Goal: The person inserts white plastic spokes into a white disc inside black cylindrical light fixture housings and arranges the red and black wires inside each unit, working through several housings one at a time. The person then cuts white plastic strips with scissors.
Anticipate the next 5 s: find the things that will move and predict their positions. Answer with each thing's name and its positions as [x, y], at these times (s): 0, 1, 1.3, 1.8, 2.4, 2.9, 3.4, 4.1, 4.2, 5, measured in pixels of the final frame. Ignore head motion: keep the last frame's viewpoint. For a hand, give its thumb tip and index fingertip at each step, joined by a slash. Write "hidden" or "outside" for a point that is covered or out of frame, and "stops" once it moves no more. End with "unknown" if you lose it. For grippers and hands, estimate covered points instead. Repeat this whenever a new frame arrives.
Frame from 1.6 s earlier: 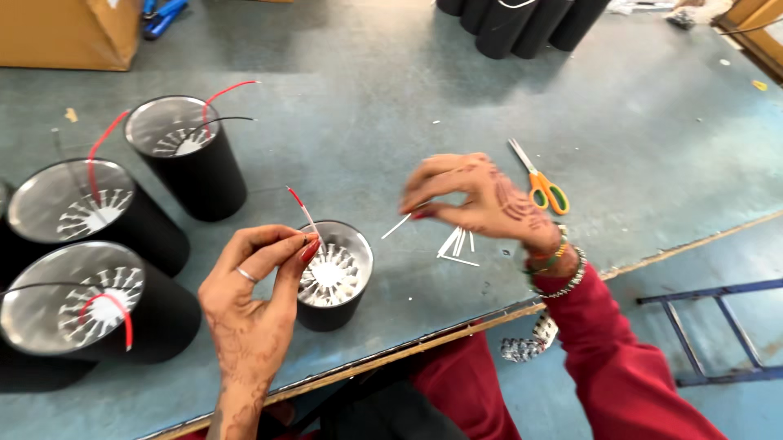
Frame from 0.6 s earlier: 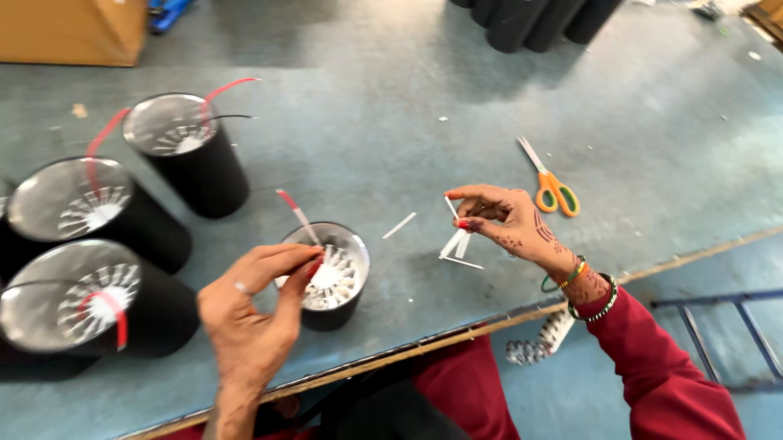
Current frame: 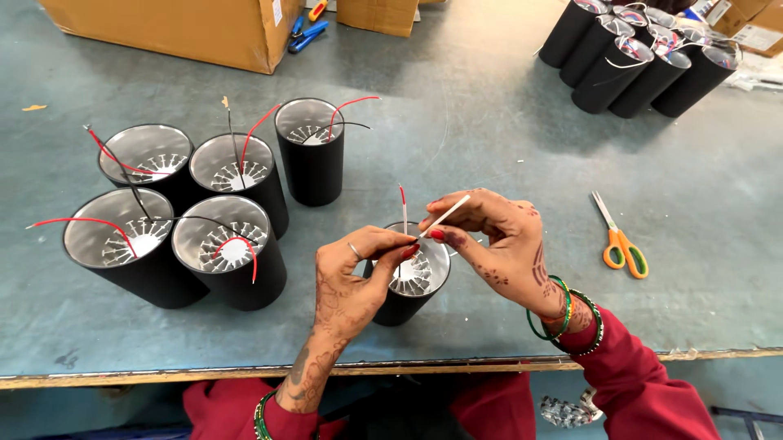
black cylindrical housing with wires: [405, 279] [405, 279] [405, 279] [405, 279] [405, 279] [402, 267] [462, 47] stops
black cylindrical housing with wires: [311, 152] [311, 152] [311, 152] [311, 152] [311, 152] [311, 152] [311, 152] [341, 183] [360, 204] [394, 246]
thin white plastic sleeve: [444, 216] [415, 247] [419, 243] [411, 252] [397, 269] hidden hidden hidden hidden hidden
left hand: [404, 248]/[407, 238] [413, 269]/[422, 252] [410, 277]/[414, 268] [401, 267]/[409, 238] [396, 251]/[401, 240] [379, 240]/[366, 211] [346, 211]/[337, 181] [355, 194]/[345, 191] [380, 224]/[372, 212] [413, 256]/[415, 240]
right hand: [437, 232]/[433, 210] [417, 262]/[417, 249] [418, 260]/[419, 249] [416, 266]/[417, 253] [404, 283]/[401, 265] [393, 311]/[422, 214] [466, 136]/[467, 119] [555, 279]/[546, 268] [538, 277]/[531, 267] [514, 303]/[511, 296]

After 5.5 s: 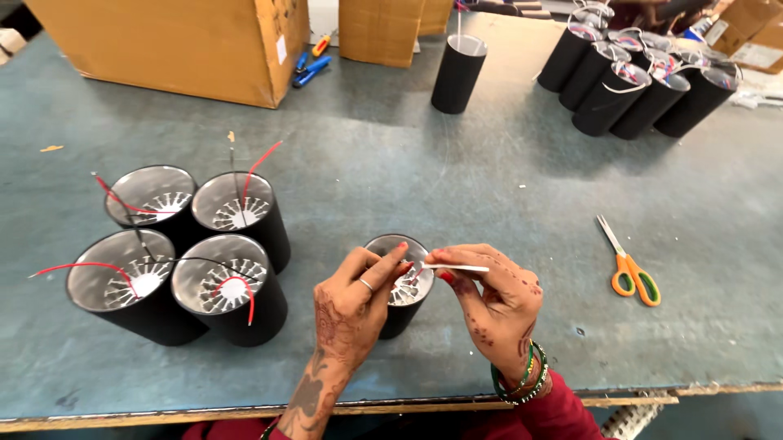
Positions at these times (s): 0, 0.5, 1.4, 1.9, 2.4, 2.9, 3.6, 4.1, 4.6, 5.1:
thin white plastic sleeve: [456, 268] [439, 252] [438, 250] [433, 249] [417, 236] [382, 251] [372, 256] [368, 264] [364, 273] [364, 273]
left hand: [399, 270]/[405, 242] [397, 272]/[410, 244] [405, 268]/[410, 251] [406, 267]/[410, 250] [381, 269]/[387, 258] [361, 273]/[369, 248] [367, 255]/[364, 250] [351, 249]/[348, 246] [356, 253]/[346, 250] [352, 254]/[343, 252]
right hand: [450, 267]/[442, 251] [438, 256]/[427, 244] [433, 251]/[432, 246] [422, 253]/[426, 250] [413, 241]/[406, 232] [383, 261]/[384, 256] [376, 277]/[378, 268] [382, 280]/[371, 264] [549, 306]/[538, 302] [548, 327]/[535, 319]

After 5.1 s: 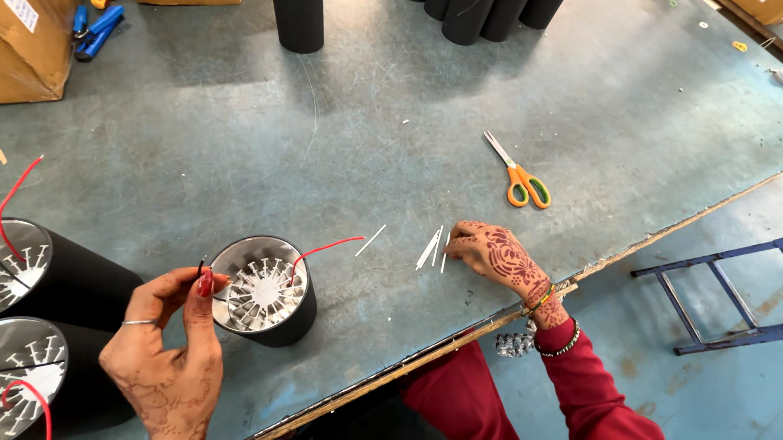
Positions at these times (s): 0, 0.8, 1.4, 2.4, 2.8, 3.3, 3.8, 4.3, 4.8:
thin white plastic sleeve: [445, 252] [368, 214] [271, 203] [229, 233] [229, 251] [222, 264] [215, 278] [207, 292] [207, 292]
left hand: [207, 275]/[198, 275] [219, 268]/[215, 255] [234, 262]/[232, 251] [252, 274]/[253, 268] [213, 281]/[211, 248] [211, 267]/[199, 254] [303, 282]/[310, 250] [317, 272]/[312, 261] [282, 292]/[285, 269]
right hand: [463, 257]/[449, 254] [370, 226]/[364, 203] [284, 199]/[268, 188] [237, 241]/[231, 226] [242, 259]/[236, 248] [261, 260]/[247, 244] [454, 236]/[442, 232] [460, 259]/[439, 244] [463, 255]/[450, 244]

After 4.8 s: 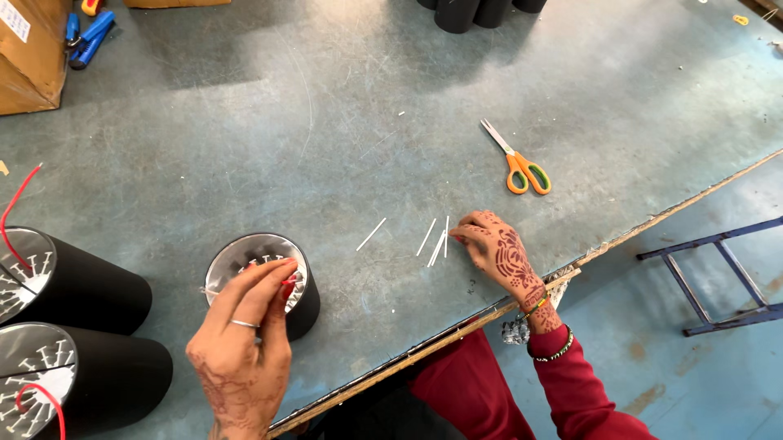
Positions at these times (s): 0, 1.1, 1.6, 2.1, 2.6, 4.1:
thin white plastic sleeve: [447, 236] [395, 205] [339, 212] [326, 229] [310, 238] [290, 250]
left hand: [284, 288]/[286, 265] [292, 276]/[285, 263] [296, 268]/[289, 256] [297, 268]/[293, 256] [297, 267]/[290, 253] [293, 270]/[266, 233]
right hand: [464, 244]/[451, 234] [400, 209]/[392, 194] [341, 212]/[328, 208] [323, 231]/[320, 228] [303, 252]/[296, 246] [296, 255]/[289, 247]

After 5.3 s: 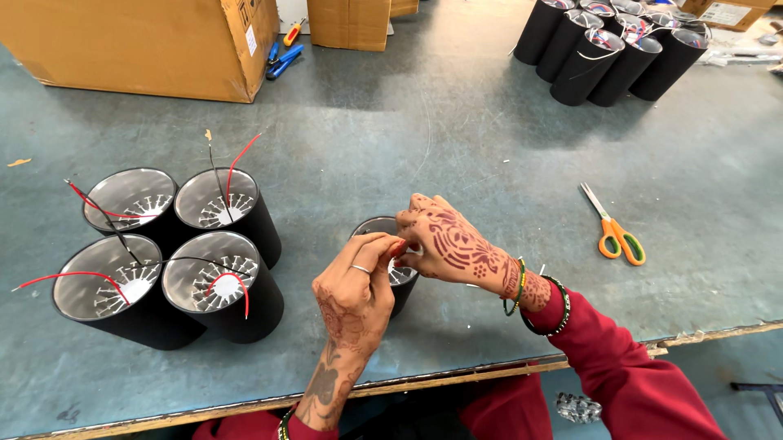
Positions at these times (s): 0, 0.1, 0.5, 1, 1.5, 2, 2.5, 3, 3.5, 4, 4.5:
thin white plastic sleeve: [475, 286] [475, 286] [475, 286] [481, 290] [503, 231] [469, 216] [443, 226] [411, 237] [418, 230] [413, 235] hidden
left hand: [391, 245]/[394, 238] [392, 247]/[394, 240] [377, 239]/[371, 219] [390, 260]/[399, 229] [426, 254]/[425, 241] [416, 255]/[421, 243] [419, 258]/[415, 237] [405, 259]/[407, 251] [398, 251]/[401, 243] [406, 257]/[408, 254] [414, 244]/[418, 228]
right hand: [400, 265]/[412, 254] [399, 258]/[407, 248] [448, 247]/[440, 229] [490, 296]/[486, 292] [496, 241]/[492, 224] [464, 223]/[458, 208] [438, 232]/[437, 227] [410, 244]/[409, 232] [416, 237]/[411, 228] [411, 247]/[418, 240] [415, 250]/[414, 237]

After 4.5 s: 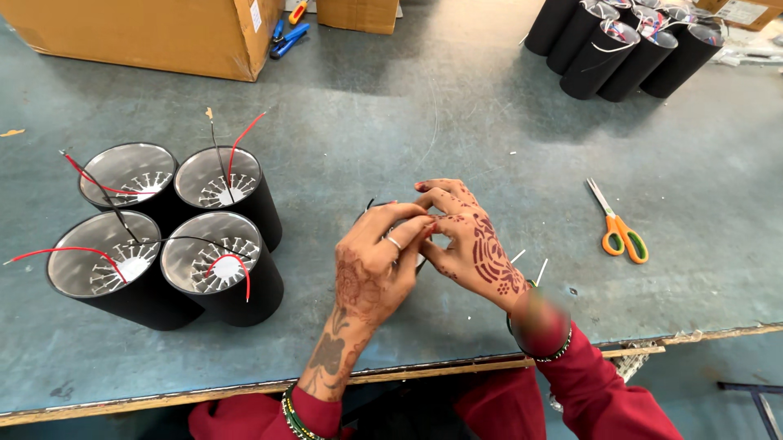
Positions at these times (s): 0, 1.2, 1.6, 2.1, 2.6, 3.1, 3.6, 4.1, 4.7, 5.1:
black cylindrical housing with wires: [220, 269] [220, 269] [212, 265] [312, 248] [411, 248] [409, 250] [389, 257] [385, 265] stops
thin white plastic sleeve: [462, 246] [462, 246] [462, 246] [462, 246] [462, 246] [462, 247] [480, 173] [457, 155] [425, 142] [414, 157]
left hand: [419, 233]/[424, 217] [329, 211]/[323, 205] [287, 248]/[247, 243] [343, 263]/[348, 234] [351, 250]/[358, 225] [387, 292]/[388, 258] [401, 280]/[398, 258] [356, 232]/[349, 216] [405, 195]/[420, 185] [397, 198]/[404, 184]
right hand: [419, 239]/[418, 226] [452, 141]/[480, 113] [524, 202]/[516, 192] [555, 270]/[545, 254] [546, 286]/[534, 264] [475, 264]/[463, 245] [490, 179]/[486, 176] [448, 165]/[440, 162] [423, 161]/[409, 145] [410, 177]/[402, 162]

